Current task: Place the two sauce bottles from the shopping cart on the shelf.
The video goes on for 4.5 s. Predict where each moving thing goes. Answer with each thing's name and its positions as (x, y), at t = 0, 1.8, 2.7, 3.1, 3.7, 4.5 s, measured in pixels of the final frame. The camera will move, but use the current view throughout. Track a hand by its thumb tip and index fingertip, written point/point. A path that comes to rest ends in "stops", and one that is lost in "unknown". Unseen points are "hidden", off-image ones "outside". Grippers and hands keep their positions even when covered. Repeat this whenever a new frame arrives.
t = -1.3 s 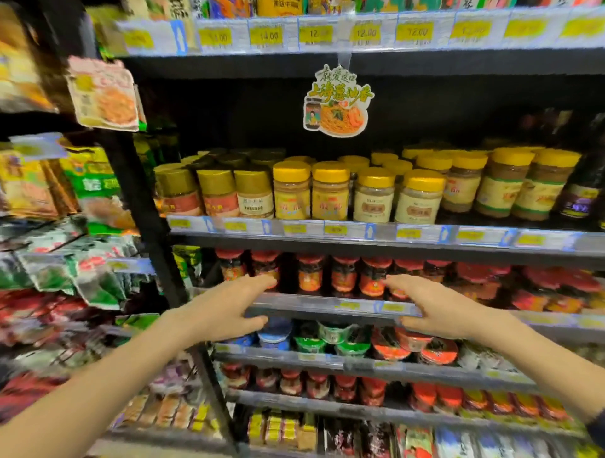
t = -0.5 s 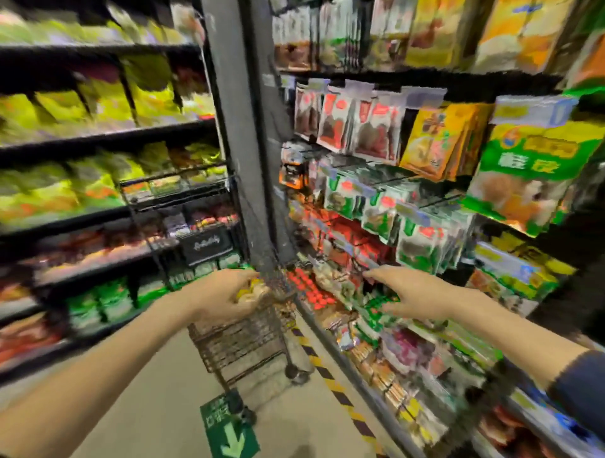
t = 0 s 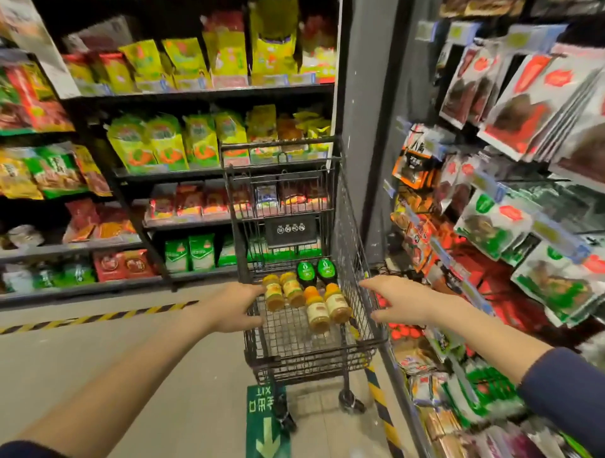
short yellow-lid jar with beige label: (318, 313) (310, 311) (301, 271) (314, 217) (457, 200) hidden
short yellow-lid jar with beige label: (337, 304) (337, 308) (325, 270) (349, 219) (576, 226) hidden
left hand: (267, 315)/(269, 285) (321, 317)/(316, 313) (313, 280)/(302, 274) (321, 236)/(311, 220) (443, 230)/(459, 188) unknown
right hand: (370, 316)/(358, 278) (331, 310)/(338, 308) (319, 278)/(324, 270) (339, 234)/(349, 220) (515, 244)/(596, 231) unknown

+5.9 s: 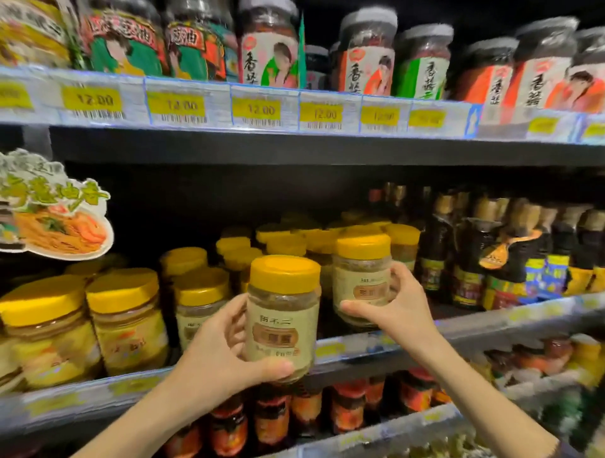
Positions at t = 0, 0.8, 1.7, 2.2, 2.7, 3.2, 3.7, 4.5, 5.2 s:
short yellow-lid jar with beige label: (283, 317) (269, 339) (321, 327) (385, 307) (412, 270) (377, 289) (366, 291) (369, 299) hidden
short yellow-lid jar with beige label: (362, 280) (319, 294) (327, 283) (318, 296) (318, 296) (318, 296) (318, 296) (318, 296) hidden
left hand: (298, 385)/(277, 292) (302, 410)/(260, 319) (337, 369)/(312, 310) (394, 345)/(365, 291) (386, 353)/(361, 291) (333, 394)/(321, 336) (334, 394)/(322, 335) (255, 431)/(264, 360) unknown
right hand: (340, 306)/(366, 263) (309, 323)/(318, 291) (312, 318)/(330, 305) (383, 296)/(349, 255) (416, 263)/(381, 225) (373, 290)/(356, 246) (363, 294)/(345, 250) (386, 369)/(358, 305) outside

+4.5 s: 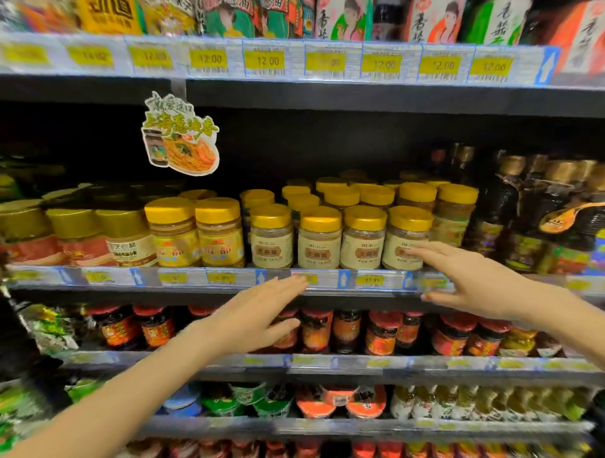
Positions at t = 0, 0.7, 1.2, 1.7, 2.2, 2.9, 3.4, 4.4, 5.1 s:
left hand: (301, 318)/(312, 274) outside unknown
right hand: (413, 296)/(397, 244) outside outside outside outside outside outside outside outside

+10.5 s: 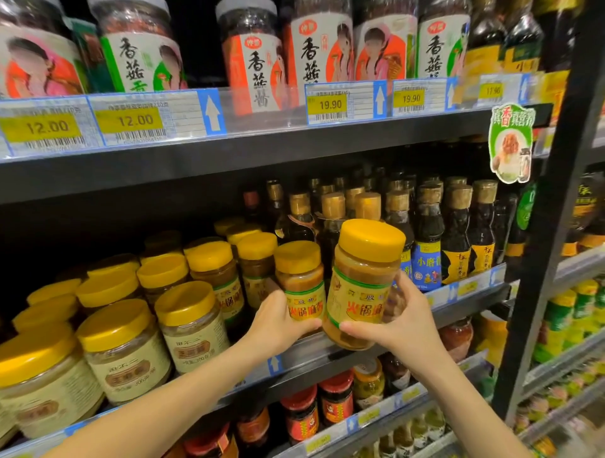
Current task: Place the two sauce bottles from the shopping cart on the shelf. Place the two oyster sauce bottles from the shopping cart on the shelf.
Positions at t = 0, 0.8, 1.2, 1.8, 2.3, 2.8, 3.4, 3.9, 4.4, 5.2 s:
tall yellow-lid jar with yellow-green label: (362, 284) (283, 303) (274, 293) (256, 290) (256, 304) (255, 305) (248, 314) hidden hidden hidden
left hand: (326, 320)/(309, 301) (294, 311)/(291, 229) (286, 287)/(281, 222) (270, 280)/(262, 231) (268, 301)/(256, 241) (262, 312)/(252, 235) outside unknown
right hand: (341, 333)/(362, 272) (268, 357)/(285, 293) (254, 342)/(272, 274) (312, 381)/(306, 341) (317, 381)/(308, 337) (321, 385)/(308, 339) (304, 393)/(277, 341) outside unknown

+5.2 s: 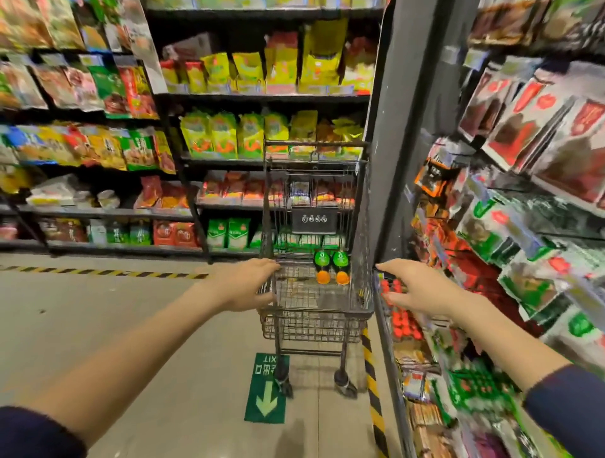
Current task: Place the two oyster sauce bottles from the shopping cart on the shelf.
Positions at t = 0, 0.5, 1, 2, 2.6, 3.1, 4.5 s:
oyster sauce bottle with green label and orange cap: (322, 263) (322, 263) (322, 263) (322, 261) (318, 258) (311, 257) (321, 161)
oyster sauce bottle with green label and orange cap: (341, 263) (341, 263) (341, 263) (340, 262) (340, 267) (335, 263) (359, 165)
left hand: (282, 291)/(282, 256) (283, 228)/(287, 213) (297, 242)/(299, 233) (327, 264)/(321, 269) (324, 262)/(315, 265) (316, 260)/(310, 264) (318, 171)/(312, 167)
right hand: (382, 293)/(373, 260) (345, 233)/(344, 217) (335, 234)/(338, 233) (335, 266)/(341, 269) (332, 268)/(342, 273) (329, 261)/(338, 269) (340, 172)/(350, 170)

